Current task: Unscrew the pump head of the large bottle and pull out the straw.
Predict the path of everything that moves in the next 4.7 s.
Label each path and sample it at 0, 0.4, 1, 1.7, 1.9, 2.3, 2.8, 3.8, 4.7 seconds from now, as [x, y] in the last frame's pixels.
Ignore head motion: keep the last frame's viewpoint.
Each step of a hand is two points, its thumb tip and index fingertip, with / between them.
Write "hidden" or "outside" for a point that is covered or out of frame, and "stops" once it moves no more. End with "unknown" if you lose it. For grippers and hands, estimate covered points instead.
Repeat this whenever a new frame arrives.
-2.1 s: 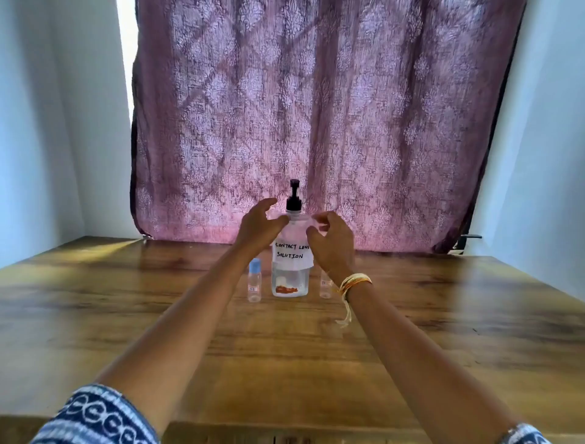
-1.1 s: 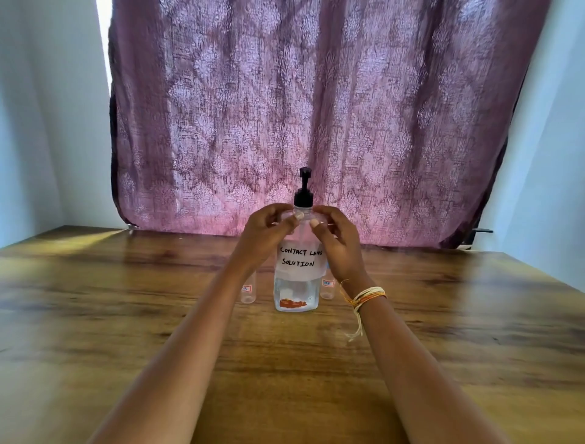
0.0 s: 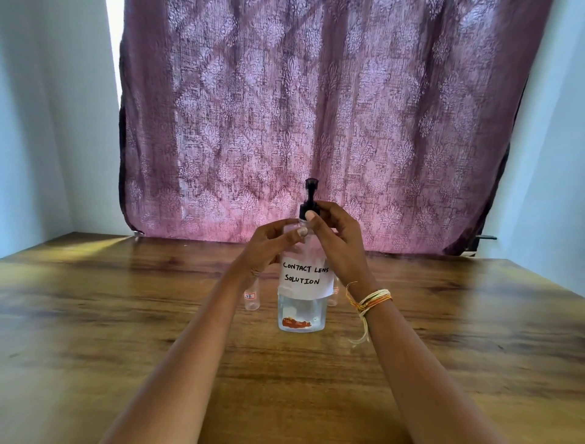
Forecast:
right hand: [309, 215]/[308, 208] [309, 215]/[308, 209] [292, 212]/[304, 221] [307, 219]/[303, 208] [312, 219]/[314, 201] [304, 216]/[310, 197] [304, 215]/[310, 192] [299, 220]/[309, 197] [308, 215]/[314, 195]

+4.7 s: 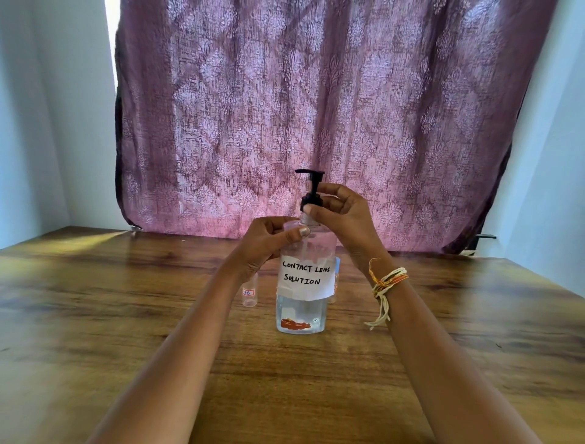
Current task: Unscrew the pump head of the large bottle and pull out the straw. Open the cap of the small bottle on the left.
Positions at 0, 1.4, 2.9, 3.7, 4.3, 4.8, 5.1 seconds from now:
black pump head with straw: [312, 202] [309, 194] [394, 236] [379, 275] [373, 288] stops
left hand: [306, 233]/[311, 230] [313, 224]/[316, 221] [311, 227]/[306, 227] [324, 258]/[302, 219] [317, 279]/[291, 216] [307, 322]/[288, 259] [309, 323]/[297, 272]
right hand: [307, 210]/[313, 191] [307, 197]/[306, 190] [381, 229]/[389, 244] [368, 281]/[373, 276] [362, 282]/[381, 275] [308, 315]/[311, 280] [309, 324]/[319, 283]

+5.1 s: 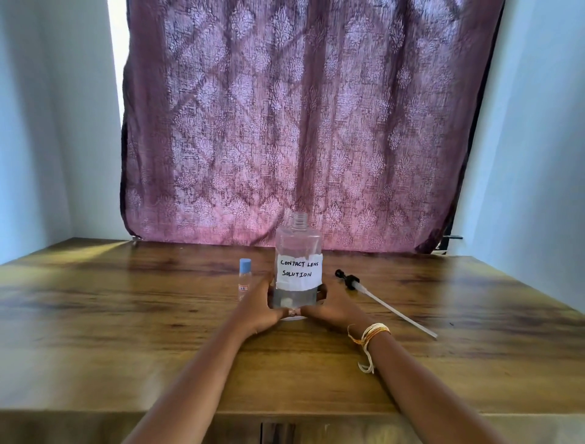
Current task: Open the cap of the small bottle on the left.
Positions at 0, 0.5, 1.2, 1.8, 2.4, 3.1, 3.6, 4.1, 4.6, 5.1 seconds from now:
large clear bottle labelled contact lens solution: [297, 269] [316, 267] stops
small clear bottle: [244, 287] [244, 287] [241, 287] [240, 287] [246, 306] [247, 314] stops
small blue cap: [245, 266] [245, 266] [243, 264] [241, 267] [247, 282] stops
left hand: [295, 310]/[284, 269] [284, 308]/[282, 285] [247, 297]/[237, 286] [253, 289]/[240, 284] [261, 313]/[257, 294] [253, 310]/[253, 299] [255, 307]/[255, 301] stops
right hand: [295, 311]/[303, 278] [315, 316]/[328, 282] [268, 323]/[265, 305] [256, 296]/[257, 282] [246, 287]/[250, 280] [241, 290]/[250, 283] [248, 289]/[249, 276] [251, 293]/[251, 270] [248, 293]/[251, 269] [246, 290]/[250, 271]

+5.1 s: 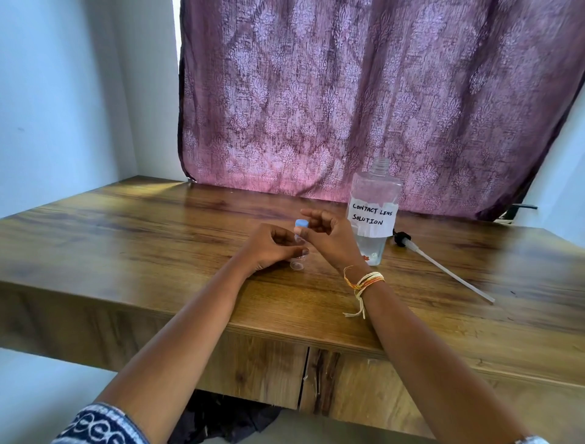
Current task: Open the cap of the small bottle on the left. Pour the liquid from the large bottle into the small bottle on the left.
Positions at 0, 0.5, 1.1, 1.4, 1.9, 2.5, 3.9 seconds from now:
large clear bottle labelled contact lens solution: [373, 217] [373, 217] [373, 217] [373, 217] [373, 217] [373, 217] [386, 230]
small clear bottle: [297, 255] [297, 254] [285, 242] [284, 238] [283, 237] [309, 251] [332, 255]
small blue cap: [302, 227] [301, 226] [307, 222] [305, 244] [301, 243] hidden hidden
left hand: [305, 253]/[302, 246] [307, 253]/[303, 246] [293, 242]/[288, 236] [288, 238]/[287, 231] [286, 246]/[283, 235] [315, 254]/[310, 243] [339, 249]/[337, 245]
right hand: [298, 231]/[302, 214] [298, 231]/[301, 211] [307, 228]/[312, 219] [299, 247]/[294, 237] [299, 250]/[308, 235] [340, 256]/[338, 252] [377, 206]/[385, 191]

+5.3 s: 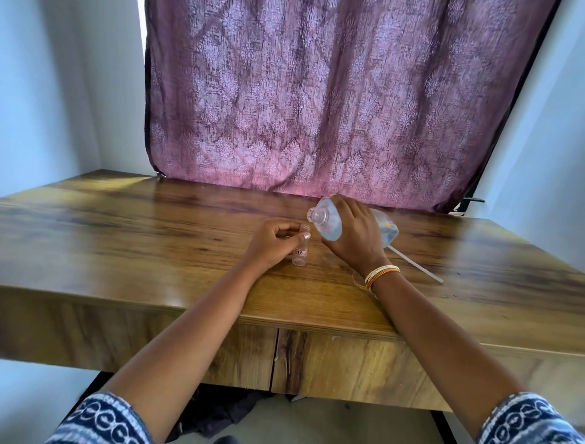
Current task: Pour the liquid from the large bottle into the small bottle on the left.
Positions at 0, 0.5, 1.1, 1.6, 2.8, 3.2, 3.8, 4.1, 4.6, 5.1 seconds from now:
right hand: [324, 222]/[332, 203] [327, 223]/[335, 200] [323, 224]/[332, 199] [327, 223]/[333, 196] [327, 221]/[334, 196] [328, 221]/[334, 196] [328, 220]/[333, 197] [325, 222]/[333, 197] [323, 223]/[333, 196] [328, 195]/[346, 177]

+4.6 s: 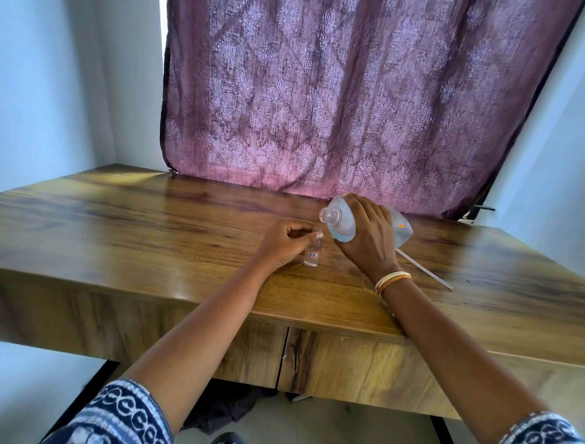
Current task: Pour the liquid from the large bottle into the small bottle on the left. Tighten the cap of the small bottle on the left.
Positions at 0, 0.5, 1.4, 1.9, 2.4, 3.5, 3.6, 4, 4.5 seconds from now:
large clear bottle labelled contact lens solution: [367, 223] [359, 219] [350, 218] stops
small clear bottle: [314, 251] [313, 250] [312, 249] [302, 248] [265, 237] [254, 235] stops
small blue cap: hidden hidden hidden hidden [282, 235] [269, 212] [267, 212] [257, 214] [258, 213]
left hand: [318, 237]/[319, 232] [321, 239]/[317, 234] [318, 242]/[317, 232] [309, 236]/[309, 229] [271, 227]/[271, 218] [259, 231]/[254, 220] [260, 231]/[254, 221] [262, 231]/[260, 221] [261, 231]/[262, 222]
right hand: [334, 225]/[345, 199] [341, 198]/[359, 181] [373, 210]/[365, 216] [351, 244]/[352, 241] [297, 250]/[291, 234] [268, 219]/[271, 207] [267, 216]/[265, 207] [260, 217]/[251, 205] [251, 222]/[257, 197]

